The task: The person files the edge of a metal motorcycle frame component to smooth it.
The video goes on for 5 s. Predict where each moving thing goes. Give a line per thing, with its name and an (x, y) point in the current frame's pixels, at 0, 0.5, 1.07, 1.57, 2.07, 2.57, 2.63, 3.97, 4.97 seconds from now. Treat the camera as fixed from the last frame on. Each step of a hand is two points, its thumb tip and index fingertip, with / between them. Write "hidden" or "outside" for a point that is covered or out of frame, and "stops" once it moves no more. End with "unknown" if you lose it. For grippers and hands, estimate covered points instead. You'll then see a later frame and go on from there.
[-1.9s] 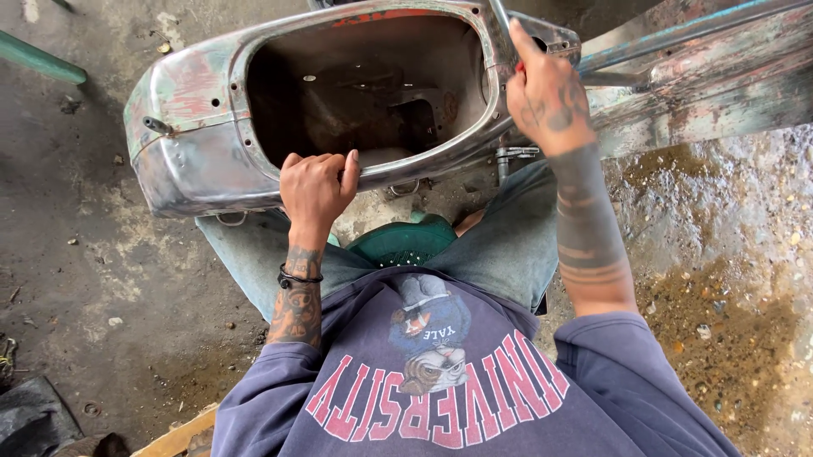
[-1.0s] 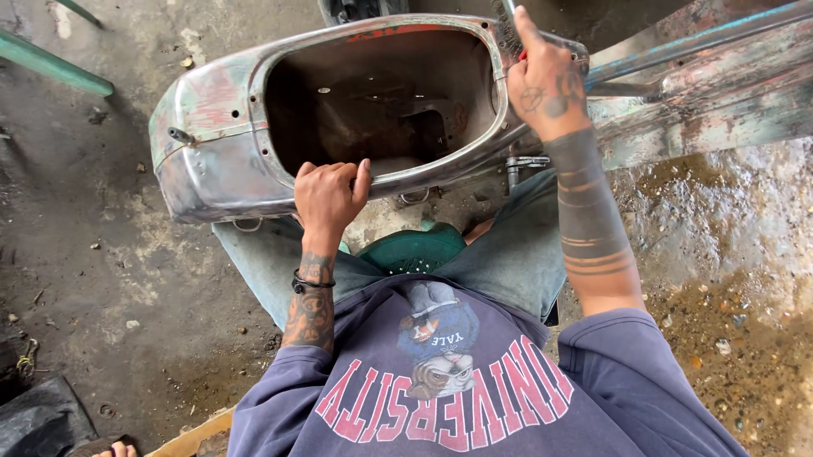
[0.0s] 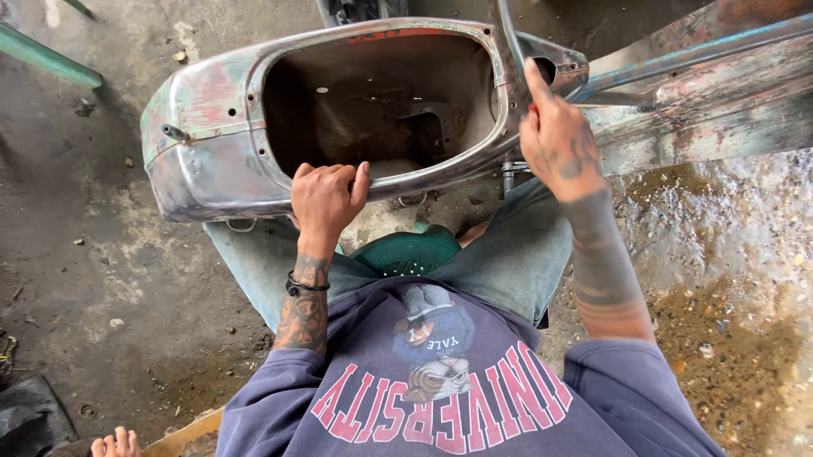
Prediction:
wire brush with red handle: (523, 63) (520, 39) (543, 111) (530, 73) (507, 26) (552, 116) (546, 97) (537, 111) (622, 125)
left hand: (365, 162)/(350, 190) (365, 163)/(349, 191) (336, 335)/(330, 298) (343, 309)/(346, 288) outside (424, 332)/(435, 306) (423, 262)/(422, 227) (406, 194)/(364, 194) (405, 197)/(361, 193)
right hand: (533, 111)/(531, 59) (532, 86)/(531, 34) (558, 164)/(552, 108) (544, 119)/(542, 66) (526, 79)/(519, 26) (566, 164)/(559, 111) (560, 148)/(554, 95) (546, 154)/(544, 104) (606, 153)/(634, 114)

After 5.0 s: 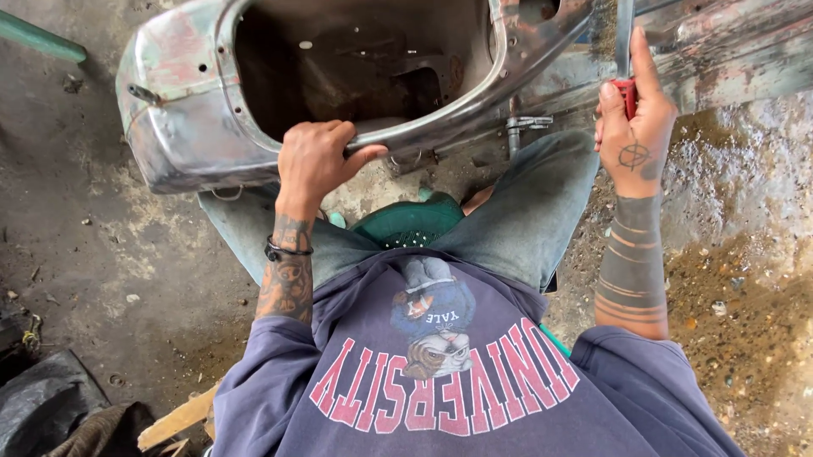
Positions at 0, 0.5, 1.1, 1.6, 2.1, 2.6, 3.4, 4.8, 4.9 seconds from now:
wire brush with red handle: (622, 53) (642, 41) (600, 30) outside outside outside (534, 32) (570, 26) (525, 69)
right hand: (605, 88)/(637, 39) (618, 72)/(660, 23) (591, 74)/(619, 12) (542, 24)/outside (528, 22)/outside (531, 33)/outside (533, 56)/(538, 21) (581, 75)/(584, 20) (556, 94)/(555, 41)

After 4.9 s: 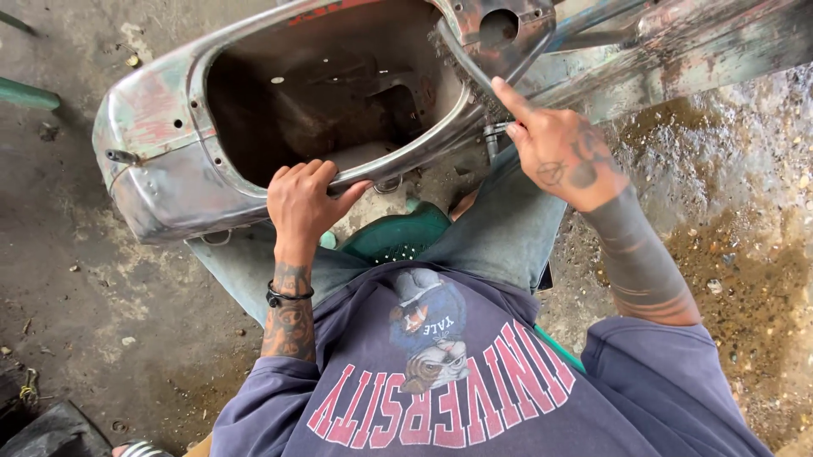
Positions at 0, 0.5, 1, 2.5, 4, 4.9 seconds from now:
wire brush with red handle: (490, 86) (521, 68) (514, 93) (505, 36) (529, 104) (542, 82)
left hand: (368, 182)/(325, 187) (370, 183)/(326, 188) (369, 183)/(328, 187) (367, 183)/(324, 189) (278, 195)/(245, 172) (324, 207)/(265, 204)
right hand: (523, 108)/(516, 57) (532, 105)/(526, 56) (533, 132)/(524, 81) (510, 77)/(514, 25) (537, 139)/(552, 99) (537, 118)/(555, 79)

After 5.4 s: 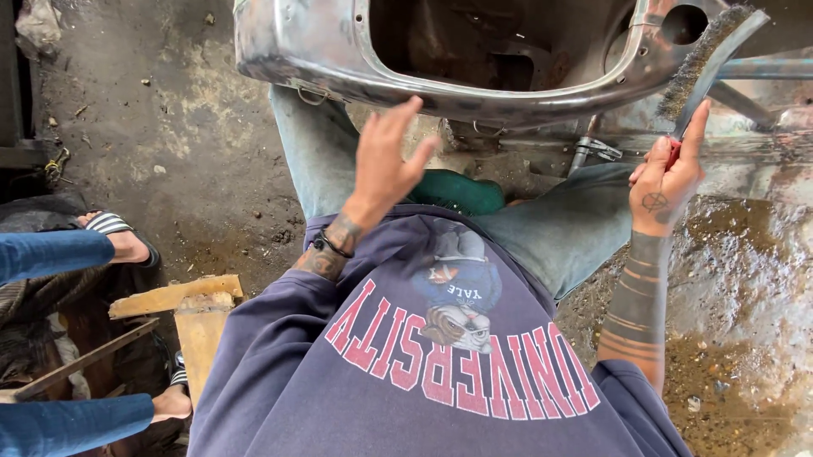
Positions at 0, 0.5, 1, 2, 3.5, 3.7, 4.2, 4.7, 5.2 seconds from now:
wire brush with red handle: (692, 104) (672, 91) (724, 64) (761, 57) (761, 56) (728, 68) (725, 86) (690, 79) (688, 85)
left hand: (436, 147)/(412, 99) (430, 105)/(410, 60) (442, 103)/(408, 83) (443, 104)/(411, 82) (444, 100)/(412, 79) (445, 100)/(414, 79) (446, 103)/(413, 81) (443, 104)/(408, 84) (441, 103)/(404, 84)
right hand: (662, 142)/(705, 105) (650, 135)/(685, 93) (682, 120)/(714, 72) (772, 89)/(756, 67) (766, 76)/(754, 73) (749, 84)/(740, 80) (744, 97)/(736, 94) (715, 94)/(704, 83) (706, 94)/(699, 92)

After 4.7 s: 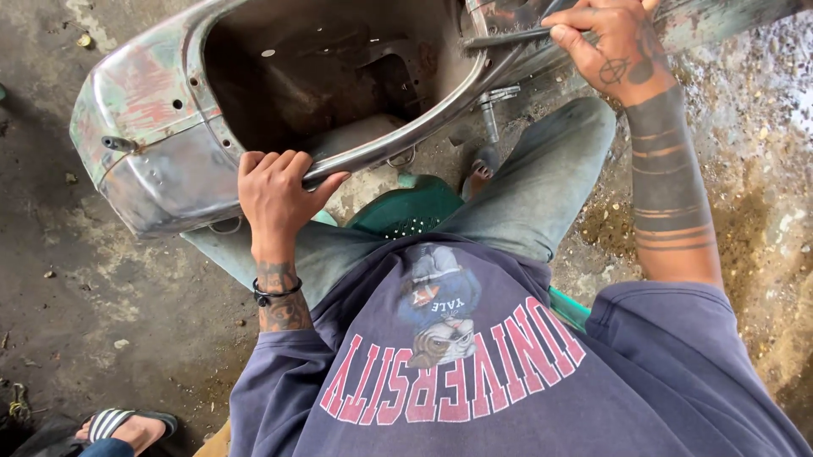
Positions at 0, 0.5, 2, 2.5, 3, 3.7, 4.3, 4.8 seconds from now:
wire brush with red handle: (541, 33) (542, 34) (546, 27) (546, 32) (545, 25) (571, 6) outside (557, 57)
left hand: (347, 171)/(305, 174) (345, 172)/(301, 175) (331, 154)/(302, 179) (343, 172)/(301, 188) (352, 176)/(298, 190) (352, 177)/(302, 192) (351, 178)/(303, 195) (347, 182)/(301, 192)
right hand: (569, 37)/(555, 30) (562, 36)/(554, 34) (563, 28)/(560, 23) (579, 34)/(563, 24) (574, 32)/(586, 22) (605, 10)/(595, 3) (639, 1)/outside (571, 58)/(565, 53)

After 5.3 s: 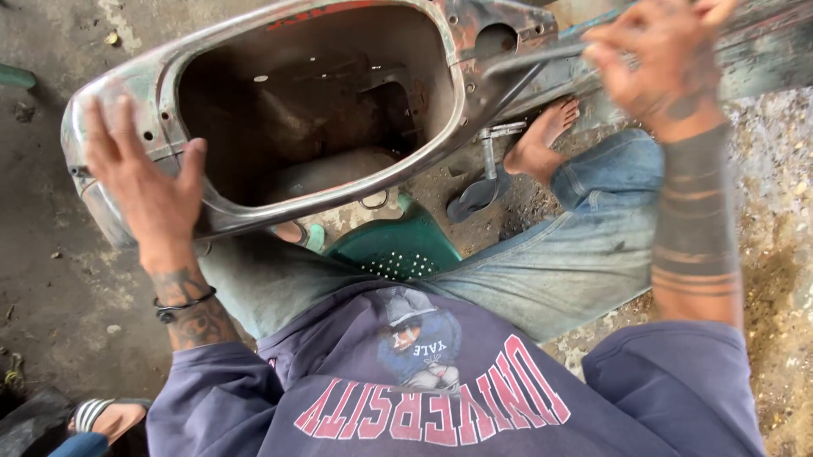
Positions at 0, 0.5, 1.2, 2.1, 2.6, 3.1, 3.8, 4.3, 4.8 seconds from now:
wire brush with red handle: (578, 49) (557, 48) (563, 50) (566, 28) (497, 122) (572, 46) (560, 36) (480, 114) (562, 47)
left hand: (200, 155)/(131, 113) (194, 150)/(141, 117) (192, 151)/(144, 120) (190, 143)/(145, 123) (192, 149)/(151, 115) (187, 157)/(144, 125) (188, 142)/(143, 121) (183, 137)/(133, 113) (182, 137)/(135, 114)
right hand: (613, 62)/(606, 58) (589, 59)/(591, 55) (603, 65)/(593, 66) (587, 49)/(580, 51) (525, 105)/(527, 103) (586, 72)/(582, 71) (575, 52)/(575, 48) (506, 104)/(514, 99) (558, 60)/(567, 60)

